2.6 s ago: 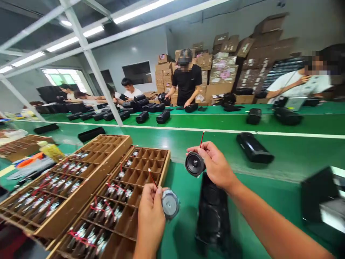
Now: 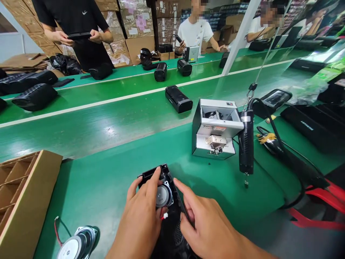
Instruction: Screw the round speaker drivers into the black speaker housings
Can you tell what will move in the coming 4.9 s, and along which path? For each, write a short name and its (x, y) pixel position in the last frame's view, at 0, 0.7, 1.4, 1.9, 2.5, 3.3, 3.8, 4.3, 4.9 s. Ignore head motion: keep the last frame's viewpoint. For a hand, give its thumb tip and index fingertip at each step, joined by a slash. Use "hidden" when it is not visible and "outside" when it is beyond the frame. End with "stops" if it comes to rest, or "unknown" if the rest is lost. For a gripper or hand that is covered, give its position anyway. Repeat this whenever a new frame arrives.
black speaker housing: (168, 216) (171, 219) (178, 194) (186, 189) (189, 194) stops
round speaker driver: (162, 195) (160, 195) (172, 181) (181, 170) (183, 168) (185, 167) (185, 166) (184, 170) (182, 170)
black electric screwdriver: (246, 142) (246, 142) (273, 137) (282, 103) (238, 103) (207, 118) (217, 136) (192, 132) (312, 112)
left hand: (152, 204)/(160, 169) (157, 202)/(164, 189) (172, 178)/(171, 170) (182, 170)/(181, 164) (183, 172)/(181, 165) (185, 172)/(181, 167) (184, 172)/(182, 166) (186, 172)/(179, 169) (183, 171)/(181, 164)
right hand: (187, 216)/(173, 182) (211, 185)/(219, 162) (253, 146)/(252, 133) (234, 115)/(267, 90) (200, 121)/(217, 107) (187, 134)/(196, 122) (186, 149)/(198, 137) (175, 145)/(186, 132) (235, 125)/(266, 100)

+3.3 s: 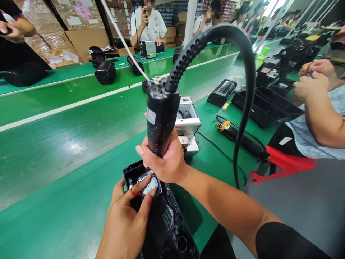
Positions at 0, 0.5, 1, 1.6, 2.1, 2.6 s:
black speaker housing: (160, 214) (162, 216) (162, 217) (164, 212) (167, 216) (168, 216)
black electric screwdriver: (160, 124) (174, 142) (150, 141) (246, 110) hidden (219, 173)
left hand: (152, 189)/(150, 182) (151, 189)/(151, 180) (152, 190)/(148, 184) (150, 188)/(150, 177) (152, 191)/(152, 176) (147, 196)/(151, 173)
right hand: (136, 150)/(146, 132) (140, 170)/(152, 151) (127, 166)/(139, 145) (182, 132)/(201, 102) (196, 213)/(214, 169) (163, 188)/(180, 149)

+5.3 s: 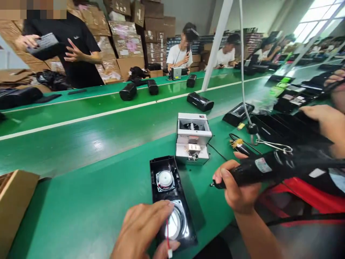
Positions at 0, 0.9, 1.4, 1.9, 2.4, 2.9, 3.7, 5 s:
black speaker housing: (170, 199) (170, 199) (170, 199) (170, 200) (170, 188) (170, 186) (170, 186) hidden
round speaker driver: (174, 222) (174, 200) (174, 200) (175, 203) (174, 197) (173, 192) (172, 187) hidden
black electric screwdriver: (258, 169) (264, 173) (263, 171) (264, 169) (267, 124) (217, 109) (217, 141) (203, 144)
left hand: (165, 230)/(170, 210) (161, 217)/(174, 200) (161, 217)/(174, 200) (171, 232)/(175, 199) (164, 216)/(174, 188) (167, 203)/(173, 187) (172, 200)/(173, 187) unknown
right hand: (221, 167)/(233, 155) (226, 171)/(238, 158) (225, 169)/(237, 158) (224, 168)/(236, 156) (219, 136)/(241, 113) (189, 134)/(200, 119) (175, 163)/(182, 169) (180, 153)/(182, 151)

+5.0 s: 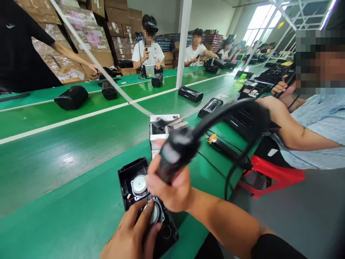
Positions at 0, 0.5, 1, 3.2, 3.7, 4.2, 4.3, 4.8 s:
black speaker housing: hidden (149, 193) (151, 195) hidden (114, 233) (114, 237) (114, 234) (113, 232)
round speaker driver: hidden (151, 199) (151, 201) (125, 211) stops
black electric screwdriver: (175, 155) (203, 114) (206, 200) (209, 135) (199, 133) (177, 183) (170, 186) (165, 194)
right hand: (149, 171)/(152, 167) (164, 142)/(176, 124) (174, 211)/(190, 173) (171, 146)/(184, 126) (173, 153)/(180, 131) (146, 195)/(162, 156) (142, 200)/(158, 157) (131, 216)/(144, 166)

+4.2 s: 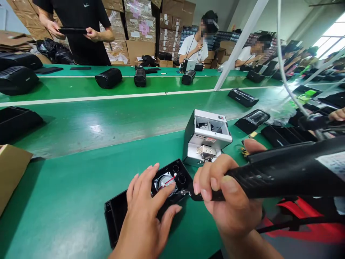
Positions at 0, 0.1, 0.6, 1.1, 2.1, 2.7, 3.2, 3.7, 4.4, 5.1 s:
black speaker housing: (148, 201) (149, 200) (148, 197) (148, 196) (147, 196) (148, 197) (161, 199) (172, 208) (174, 210) (175, 212)
black electric screwdriver: (280, 174) (278, 174) (281, 178) (278, 175) (250, 182) (232, 191) (343, 144) (250, 134) (249, 172) (241, 202)
left hand: (170, 201)/(174, 186) (168, 198)/(176, 192) (167, 196)/(176, 202) (171, 201)/(178, 192) (169, 201)/(169, 184) (169, 206)/(169, 182) (167, 197)/(155, 179) (169, 206)/(165, 175) (172, 210)/(168, 175) (173, 210)/(169, 176)
right hand: (225, 176)/(251, 145) (226, 177)/(254, 145) (216, 187)/(238, 148) (211, 185)/(233, 149) (193, 185)/(211, 158) (177, 191)/(185, 175) (256, 143)/(305, 120) (219, 141)/(233, 124) (192, 178)/(218, 148) (181, 196)/(200, 174)

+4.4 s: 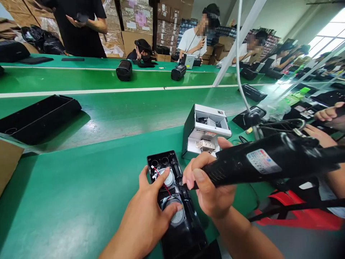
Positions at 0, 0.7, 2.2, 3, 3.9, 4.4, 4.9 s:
black speaker housing: (174, 203) (175, 205) (174, 204) (173, 203) (165, 197) (166, 196) (169, 198)
black electric screwdriver: (251, 162) (241, 192) (281, 174) (232, 151) (305, 141) (257, 119) (284, 247)
left hand: (172, 203)/(167, 170) (172, 203)/(168, 170) (171, 213)/(164, 170) (171, 210)/(164, 169) (163, 198)/(157, 169) (161, 191)/(155, 166) (163, 194)/(158, 166)
right hand: (194, 170)/(219, 140) (182, 189)/(201, 167) (229, 178)/(262, 142) (195, 166)/(211, 145) (231, 150)/(251, 132) (223, 133)/(244, 111) (242, 250)/(237, 250)

